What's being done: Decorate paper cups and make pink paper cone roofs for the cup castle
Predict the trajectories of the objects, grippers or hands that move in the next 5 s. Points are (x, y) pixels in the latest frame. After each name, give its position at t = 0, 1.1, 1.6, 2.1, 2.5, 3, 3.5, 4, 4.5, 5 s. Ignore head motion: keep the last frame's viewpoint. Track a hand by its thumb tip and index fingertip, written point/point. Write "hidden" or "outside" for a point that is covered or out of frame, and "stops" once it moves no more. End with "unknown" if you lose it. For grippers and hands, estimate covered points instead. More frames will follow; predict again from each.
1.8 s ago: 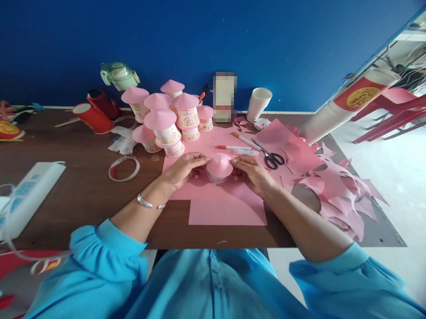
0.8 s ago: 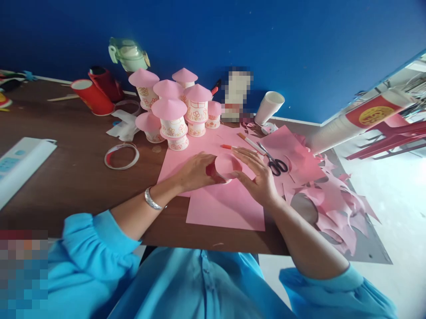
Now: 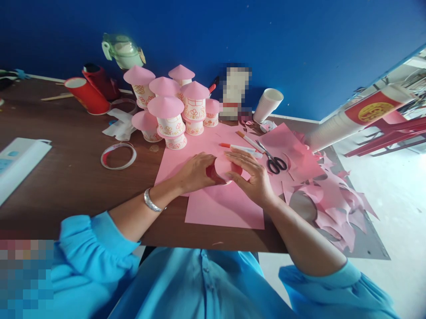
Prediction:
pink paper cone roof: (225, 166) (225, 163) (224, 162) (222, 163) (222, 163) (223, 163) (222, 162) (218, 156) (218, 156) (223, 164)
short patterned paper cup: (220, 177) (220, 175) (222, 177) (222, 177) (222, 177) (222, 177) (222, 177) (216, 168) (216, 170) (217, 177)
left hand: (228, 182)/(216, 172) (226, 179)/(218, 164) (209, 164)/(206, 157) (220, 158)/(206, 168) (224, 168)/(206, 172) (225, 169)/(205, 170) (223, 169)/(204, 170) (217, 155)/(203, 159) (208, 173)/(199, 166) (206, 168)/(205, 167)
right hand: (225, 171)/(221, 156) (252, 148)/(249, 139) (246, 152)/(242, 142) (226, 165)/(225, 147) (222, 168)/(221, 150) (221, 168)/(221, 150) (222, 168)/(220, 151) (237, 160)/(233, 144) (232, 171)/(226, 152) (215, 181)/(220, 160)

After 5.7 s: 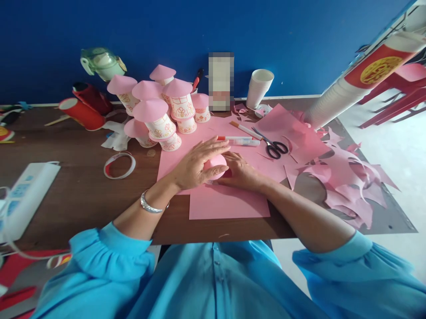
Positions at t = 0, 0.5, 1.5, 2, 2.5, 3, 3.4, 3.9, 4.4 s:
left hand: (227, 169)/(233, 148) (227, 175)/(233, 156) (227, 180)/(229, 143) (214, 178)/(214, 138) (210, 187)/(210, 147) (204, 156)/(202, 161) (211, 187)/(212, 158) (220, 182)/(215, 155) (217, 180)/(210, 161)
right hand: (211, 180)/(207, 160) (212, 180)/(211, 165) (235, 150)/(227, 140) (215, 176)/(208, 147) (216, 174)/(210, 149) (210, 176)/(206, 144) (230, 158)/(226, 143) (222, 158)/(233, 173) (219, 171)/(230, 177)

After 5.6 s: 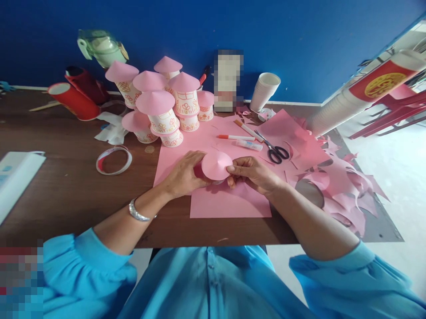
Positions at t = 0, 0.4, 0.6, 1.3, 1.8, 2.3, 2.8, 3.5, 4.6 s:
left hand: (215, 181)/(211, 160) (218, 180)/(211, 161) (217, 179)/(210, 163) (216, 181)/(213, 160) (215, 182)/(218, 144) (213, 175)/(219, 145) (216, 179)/(222, 143) (233, 174)/(239, 162) (223, 180)/(227, 145)
right hand: (224, 168)/(231, 179) (242, 152)/(237, 145) (209, 197)/(200, 167) (211, 192)/(204, 156) (213, 192)/(217, 148) (217, 184)/(228, 141) (239, 167)/(241, 131) (258, 143)/(259, 125) (210, 194)/(215, 145)

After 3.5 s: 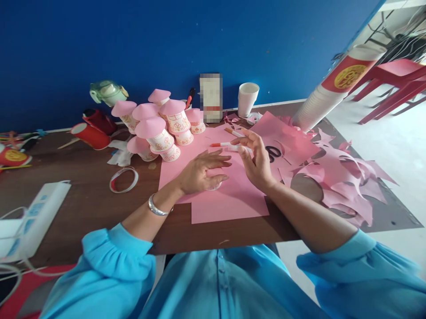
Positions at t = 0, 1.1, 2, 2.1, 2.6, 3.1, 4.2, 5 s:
pink paper cone roof: (215, 173) (209, 173) (210, 174) (209, 174) (209, 175) (207, 174) (192, 154) (108, 130)
short patterned paper cup: (211, 188) (211, 188) (211, 188) (211, 188) (211, 188) (208, 187) (195, 166) (124, 145)
left hand: (226, 178)/(231, 166) (216, 184)/(217, 153) (213, 181)/(218, 153) (213, 181)/(218, 154) (214, 184)/(219, 154) (213, 198)/(212, 164) (204, 167)/(194, 154) (134, 146)/(120, 135)
right hand: (240, 147)/(240, 131) (206, 199)/(205, 155) (212, 181)/(207, 151) (212, 180)/(206, 152) (213, 180)/(208, 150) (227, 158)/(220, 147) (216, 172)/(213, 169) (216, 171)/(216, 174)

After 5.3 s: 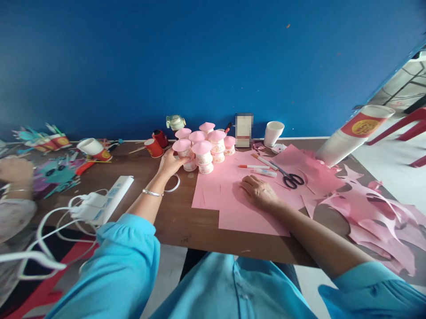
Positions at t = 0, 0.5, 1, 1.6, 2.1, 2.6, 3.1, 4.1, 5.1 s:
left hand: (190, 157)/(183, 149) (186, 164)/(179, 152) (234, 202)/(233, 202) (239, 183)/(240, 184) (240, 183)/(241, 183) (239, 183)/(240, 183) (238, 179)/(239, 180) (237, 180)/(238, 181) (193, 183)/(194, 179)
right hand: (243, 186)/(241, 189) (243, 187)/(240, 189) (243, 188)/(240, 191) (252, 173)/(249, 174) (260, 170)/(258, 162) (265, 168)/(264, 167) (259, 175)/(258, 174) (263, 159)/(257, 154) (260, 163)/(254, 161)

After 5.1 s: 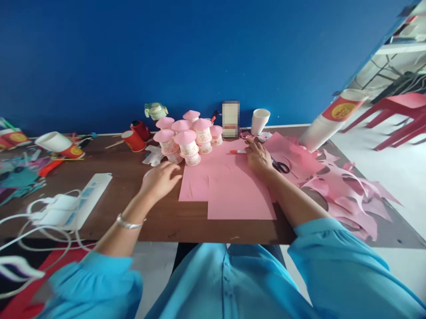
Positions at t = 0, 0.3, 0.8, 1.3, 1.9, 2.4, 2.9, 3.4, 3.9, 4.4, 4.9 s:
thin tape roll: (157, 178) (159, 178) (223, 196) stops
white pen with orange cap: (246, 146) (246, 146) (246, 146) (246, 146) (254, 143) (255, 144) (255, 144) (255, 144) (252, 145) (247, 146) (283, 136)
white pen with red cap: (238, 152) (238, 152) (238, 152) (238, 152) (238, 152) (238, 152) (250, 151) (254, 152) stops
left hand: (180, 176)/(180, 172) (159, 186)/(159, 188) (220, 207)/(219, 209) (218, 207)/(230, 180) (219, 199)/(224, 183) (218, 173)/(215, 173) (240, 153)/(243, 150) (271, 171)/(269, 167) (241, 147)/(246, 141) (234, 154)/(234, 145) (239, 163)/(248, 159)
right hand: (247, 152)/(242, 151) (247, 152)/(242, 151) (249, 152)/(243, 150) (249, 152)/(244, 150) (259, 147)/(254, 142) (257, 157)/(260, 156) (267, 149)/(265, 150) (271, 147)/(268, 147) (264, 147)/(261, 146) (255, 143)/(251, 146) (276, 131)/(274, 137)

